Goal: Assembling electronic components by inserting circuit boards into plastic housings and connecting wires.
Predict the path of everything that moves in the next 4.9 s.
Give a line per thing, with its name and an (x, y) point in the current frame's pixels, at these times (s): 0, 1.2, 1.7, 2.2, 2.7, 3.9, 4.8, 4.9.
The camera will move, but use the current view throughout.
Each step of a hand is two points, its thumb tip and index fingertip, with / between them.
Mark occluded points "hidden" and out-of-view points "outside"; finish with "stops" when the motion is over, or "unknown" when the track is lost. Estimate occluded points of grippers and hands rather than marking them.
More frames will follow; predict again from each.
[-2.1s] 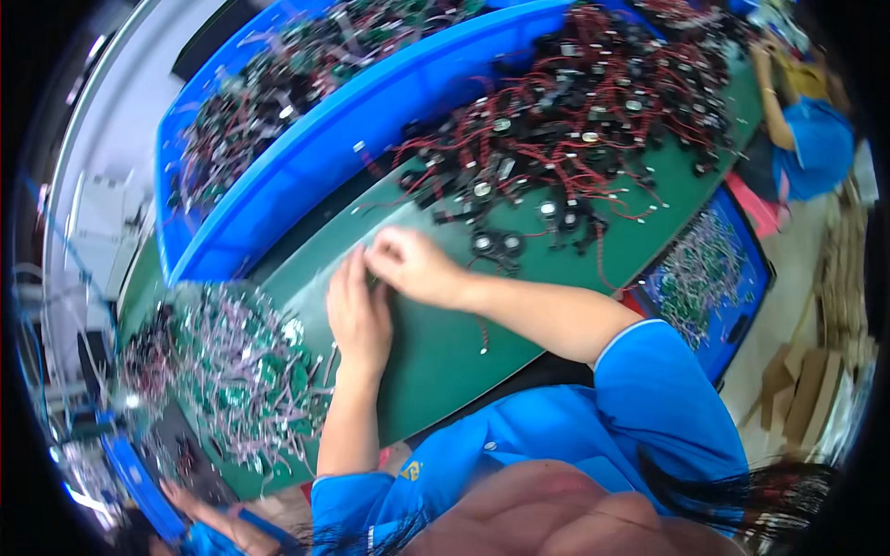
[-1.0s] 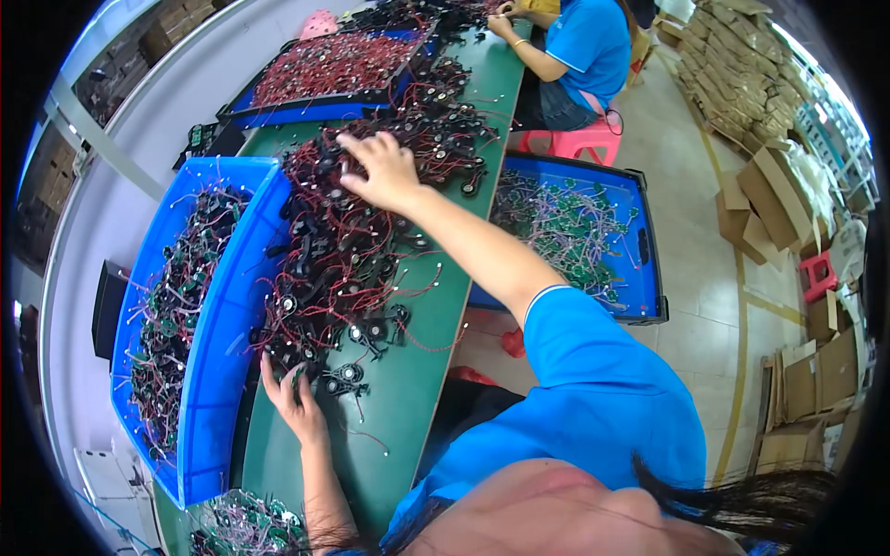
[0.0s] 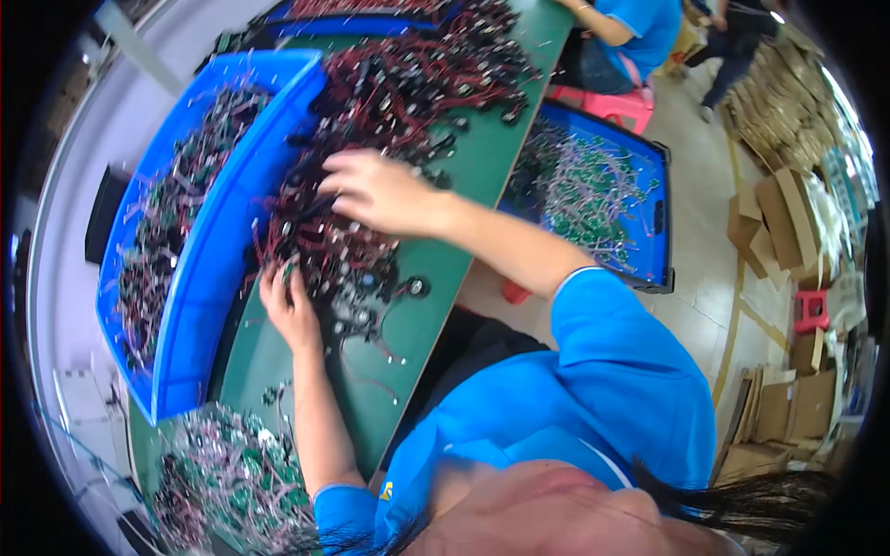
round green circuit board with ribbon cable: (289, 270) (303, 264) (303, 273) (303, 284) (301, 295) (304, 284) (309, 279) (309, 279)
large heap of black housings with red wires: (359, 174) (376, 167) (374, 156) (377, 160) (378, 157) (380, 138) (364, 136) (364, 136)
small cluster of black housings with red wires: hidden hidden (483, 18) (476, 10) (483, 22) (454, 43) hidden hidden
left hand: (297, 275)/(291, 265) (312, 271)/(307, 255) (311, 279)/(308, 263) (310, 291)/(308, 278) (310, 299)/(307, 287) (313, 287)/(308, 272) (321, 284)/(315, 266) unknown
right hand: (341, 205)/(329, 191) (489, 60)/(499, 45) (491, 49)/(503, 46) (456, 59)/(458, 61) outside (449, 33)/(456, 26) (331, 89)/(320, 82) (331, 83)/(319, 76)

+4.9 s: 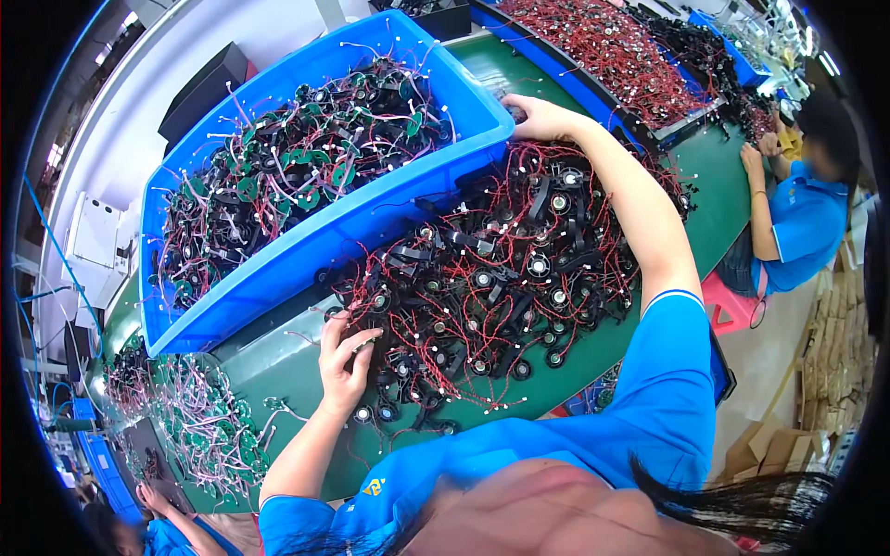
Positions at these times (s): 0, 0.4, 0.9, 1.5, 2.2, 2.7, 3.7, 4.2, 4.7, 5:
round green circuit board with ribbon cable: (365, 341) (364, 339) (361, 334) (364, 329) (377, 289) (258, 326) (243, 399) (286, 405) (292, 400) (286, 398)
black speaker housing with red wire: hidden hidden hidden hidden hidden hidden hidden hidden (338, 255) (249, 297)
large heap of black housings with red wires: (494, 271) (494, 271) (494, 271) (494, 271) (504, 282) (447, 325) stops
tangled bunch of black housings with red wires: (513, 111) (547, 129) (481, 212) hidden hidden hidden hidden hidden hidden hidden
right hand: (508, 135)/(499, 113) (542, 99)/(533, 73) (432, 255)/(409, 247) (695, 156)/(703, 157) (678, 198)/(694, 188) (398, 437)/(368, 428) (271, 395)/(267, 386) (348, 248)/(351, 237) (336, 264)/(335, 247) (248, 309)/(246, 288)

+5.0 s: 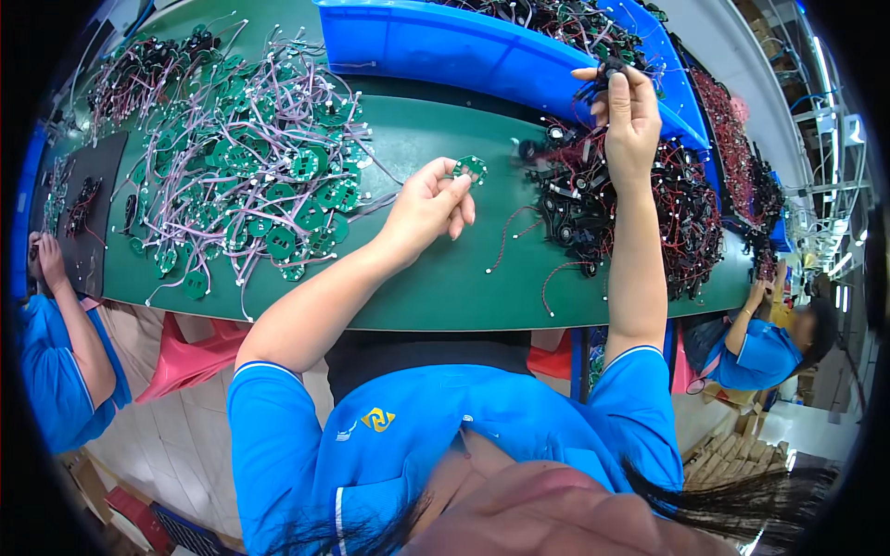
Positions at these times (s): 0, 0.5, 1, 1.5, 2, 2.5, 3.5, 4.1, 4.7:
round green circuit board with ribbon cable: (470, 171) (469, 175) (462, 175) (465, 175) (477, 197) (472, 188) stops
black speaker housing with red wire: (609, 76) (630, 103) (635, 50) (573, 113) (573, 150) (537, 175) (539, 128) (588, 135) (554, 159)
left hand: (467, 181)/(471, 182) (466, 187)/(466, 183) (460, 187)/(460, 181) (462, 185)/(462, 178) (472, 204)/(475, 198) (470, 197)/(470, 190) (458, 197)/(460, 186) (462, 200)/(462, 192) (468, 200)/(467, 188)
right hand: (606, 81)/(597, 68) (625, 100)/(618, 83) (631, 49)/(617, 24) (574, 104)/(568, 89) (562, 146)/(572, 126) (516, 172)/(523, 152) (546, 122)/(532, 106) (583, 122)/(595, 100) (534, 151)/(549, 129)

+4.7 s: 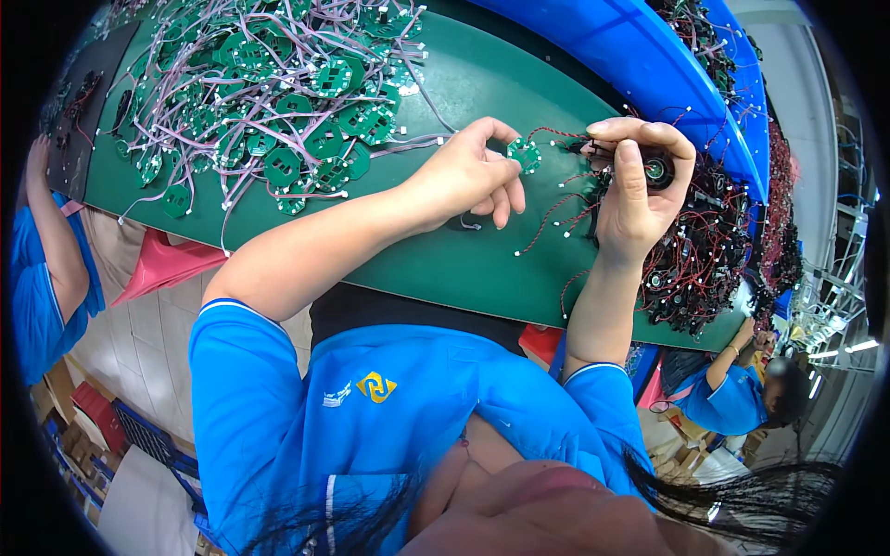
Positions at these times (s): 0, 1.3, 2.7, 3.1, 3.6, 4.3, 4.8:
round green circuit board with ribbon cable: (523, 154) (520, 130) (525, 106) (519, 110) (512, 112) (514, 118) (511, 125)
black speaker housing with red wire: (642, 165) (559, 163) (553, 151) stops
left hand: (520, 167)/(520, 151) (519, 155)/(529, 117) (516, 135)/(522, 96) (511, 138)/(520, 108) (515, 139)/(525, 103) (509, 151)/(526, 123) (505, 160)/(519, 126)
right hand: (623, 147)/(649, 130) (540, 142)/(551, 124) (536, 134)/(546, 126) (536, 134)/(552, 127) (537, 131)/(548, 125) (538, 132)/(548, 127) (529, 133)/(543, 124)

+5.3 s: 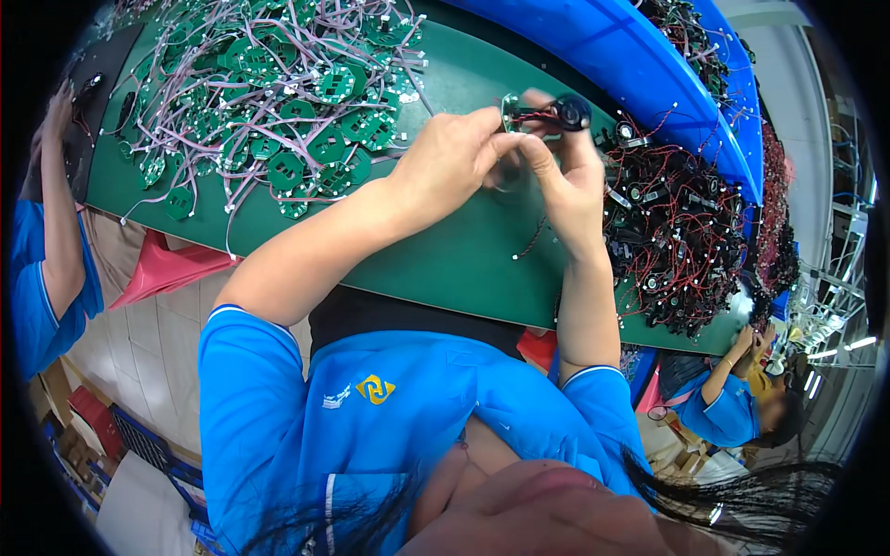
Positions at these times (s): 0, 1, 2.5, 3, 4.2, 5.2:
round green circuit board with ribbon cable: (510, 113) (514, 136) (518, 129) (517, 114) outside hidden
black speaker housing with red wire: (565, 114) (547, 107) (545, 102) (519, 60) outside hidden
left hand: (509, 143)/(500, 142) (501, 127)/(490, 152) (508, 119)/(505, 147) (502, 102)/(512, 133) outside (372, 17)/(368, 8)
right hand: (531, 141)/(543, 108) (537, 157)/(535, 139) (540, 133)/(549, 136) (532, 131)/(538, 123) (550, 142)/(545, 149) (546, 134)/(544, 140)

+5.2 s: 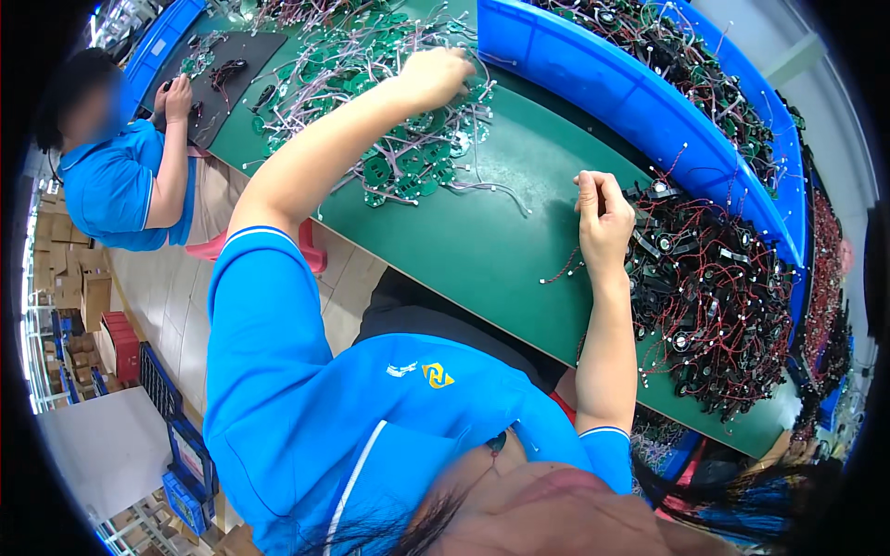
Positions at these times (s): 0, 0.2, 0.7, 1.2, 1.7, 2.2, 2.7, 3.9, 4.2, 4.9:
loose red and black wire: hidden hidden (423, 16) (347, 97) (637, 273) hidden hidden hidden hidden hidden
round green circuit board with ribbon cable: hidden hidden hidden hidden hidden hidden hidden hidden (419, 39) (563, 191)
left hand: (462, 79)/(459, 72) (466, 74)/(463, 65) outside (332, 8)/(350, 6) (569, 228)/(589, 220) (567, 244)/(589, 238) (538, 268)/(559, 261) (416, 128)/(428, 98) (446, 60)/(420, 27) (558, 199)/(572, 187)
right hand: (580, 180)/(581, 187) (577, 181)/(579, 187) (577, 183)/(576, 188) (567, 186)/(568, 169) (650, 279)/(646, 275) (795, 322)/(806, 314) (698, 281)/(701, 266) (584, 239)/(580, 226) (588, 243)/(585, 231) (685, 179)/(688, 171)

